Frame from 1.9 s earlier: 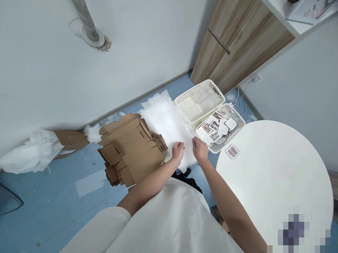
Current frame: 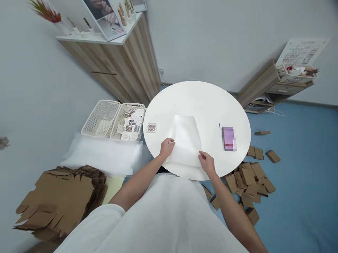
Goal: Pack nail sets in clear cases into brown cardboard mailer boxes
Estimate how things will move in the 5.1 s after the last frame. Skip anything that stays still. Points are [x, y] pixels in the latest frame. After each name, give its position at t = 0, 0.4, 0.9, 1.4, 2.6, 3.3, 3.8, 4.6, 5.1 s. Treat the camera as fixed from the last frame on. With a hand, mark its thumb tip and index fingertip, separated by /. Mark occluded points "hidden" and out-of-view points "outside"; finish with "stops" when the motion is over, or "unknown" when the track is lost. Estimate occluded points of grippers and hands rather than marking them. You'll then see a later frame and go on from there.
nail set in clear case: [152, 128] [152, 128] [152, 128] [152, 128] [171, 134] [190, 155] [187, 158] [186, 160] hidden
left hand: [174, 143]/[175, 142] [177, 149]/[179, 143] [182, 157]/[182, 146] [180, 154]/[178, 142] [166, 139]/[167, 133] [183, 161]/[185, 155] [183, 167]/[186, 155] [181, 165]/[186, 161] [183, 161]/[186, 159]
right hand: [200, 155]/[199, 152] [202, 158]/[201, 154] [197, 157]/[198, 149] [197, 154]/[198, 147] [174, 144]/[175, 137] [197, 163]/[193, 158] [191, 165]/[188, 159] [188, 171]/[187, 162] [195, 164]/[192, 160]

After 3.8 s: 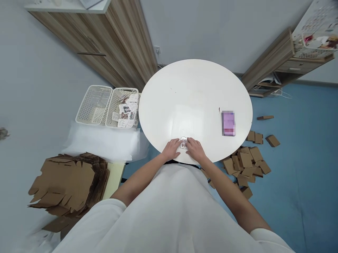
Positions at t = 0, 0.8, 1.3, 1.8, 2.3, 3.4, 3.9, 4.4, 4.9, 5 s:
white foam wrapping sheet: [187, 131] [190, 128] [189, 129] [187, 132] [186, 133] [187, 137] [185, 137] [183, 138] [186, 138] [186, 138]
left hand: [179, 153]/[183, 142] [178, 151]/[182, 148] [180, 148]/[182, 145] [179, 141]/[180, 141] [175, 139]/[177, 137] [177, 154]/[179, 148] [173, 139]/[173, 138] [168, 138]/[168, 139] [177, 151]/[184, 143] [177, 151]/[184, 143]
right hand: [187, 151]/[185, 145] [184, 157]/[183, 148] [191, 150]/[189, 147] [191, 143]/[189, 143] [192, 140]/[190, 138] [184, 155]/[184, 151] [187, 142]/[188, 141] [190, 139]/[189, 137] [193, 147]/[202, 143] [192, 146]/[201, 142]

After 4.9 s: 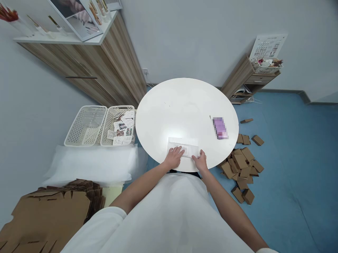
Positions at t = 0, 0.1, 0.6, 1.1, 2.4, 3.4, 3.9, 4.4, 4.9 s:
left hand: [180, 160]/[186, 152] [180, 160]/[185, 152] [181, 162]/[184, 150] [178, 163]/[178, 152] [180, 162]/[182, 155] [180, 160]/[180, 148] [180, 152]/[178, 151] [176, 151]/[176, 146] [175, 148]/[170, 146]
right hand: [194, 155]/[201, 149] [193, 154]/[201, 149] [186, 152]/[183, 150] [186, 156]/[184, 147] [181, 150]/[180, 148] [182, 158]/[178, 150] [182, 149]/[181, 149] [183, 145]/[183, 142] [188, 149]/[189, 146]

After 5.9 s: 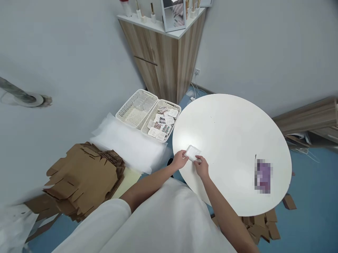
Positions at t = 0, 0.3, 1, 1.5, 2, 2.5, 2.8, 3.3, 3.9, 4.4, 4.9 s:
white foam wrapping sheet: [193, 153] [184, 137] [181, 132] stops
brown cardboard mailer box blank: [82, 179] [82, 179] [82, 179] [82, 179] [82, 179] [87, 178] [87, 175] [88, 178] [90, 179] [97, 177] [98, 178]
left hand: [188, 157]/[187, 153] [182, 147]/[181, 140] [182, 150]/[177, 138] [178, 182]/[176, 173] [146, 193]/[145, 180] [103, 201]/[104, 196] [99, 201]/[105, 199] [99, 201]/[98, 193] [84, 210]/[77, 200] [86, 203]/[77, 196] [79, 202]/[70, 193]
right hand: [196, 161]/[196, 156] [187, 145]/[188, 141] [185, 146]/[190, 138] [193, 172]/[191, 166] [169, 180]/[167, 175] [111, 177]/[115, 169] [114, 171]/[116, 165] [112, 173]/[111, 168] [104, 174]/[102, 168] [106, 179]/[103, 162] [106, 177]/[102, 165]

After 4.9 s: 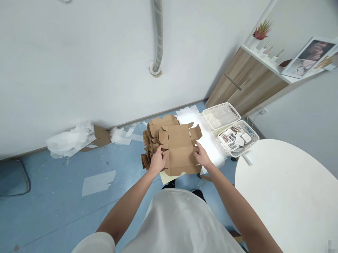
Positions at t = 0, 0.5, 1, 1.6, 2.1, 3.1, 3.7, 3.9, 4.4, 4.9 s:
brown cardboard mailer box blank: [180, 148] [176, 146] [181, 142] [237, 165] [280, 210] [280, 211] [272, 204] [271, 204] [279, 208] [285, 213]
left hand: [165, 156]/[162, 145] [164, 157]/[157, 145] [167, 154]/[152, 142] [212, 166]/[213, 161] [257, 197]/[259, 194] [254, 223]/[263, 213] [251, 204]/[251, 207] [249, 203]/[250, 207] [255, 206]/[251, 206] [276, 211]/[283, 204]
right hand: [194, 153]/[194, 142] [191, 139]/[190, 138] [201, 136]/[200, 137] [261, 176]/[257, 174] [305, 237]/[300, 231] [309, 232]/[310, 227] [296, 213]/[308, 213] [302, 216]/[298, 215] [319, 227]/[314, 228] [317, 227]/[314, 221]

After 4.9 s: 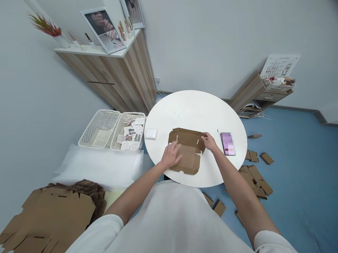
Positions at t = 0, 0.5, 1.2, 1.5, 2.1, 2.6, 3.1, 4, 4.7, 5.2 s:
brown cardboard mailer box blank: [186, 150] [184, 151] [178, 148] [179, 149] [183, 149] [184, 148] [187, 147] [186, 150] stops
left hand: [181, 156]/[181, 146] [172, 148]/[171, 142] [175, 171]/[175, 155] [168, 170]/[174, 164] [170, 167]/[174, 169] [176, 164]/[180, 147] [180, 164]/[182, 146] [177, 160]/[174, 157] [176, 162]/[172, 152] [176, 170]/[176, 149]
right hand: [202, 137]/[201, 134] [196, 170]/[200, 164] [200, 154]/[203, 152] [194, 147]/[199, 143] [196, 140]/[198, 138] [197, 144]/[196, 143] [191, 168]/[191, 149] [191, 170]/[190, 152] unknown

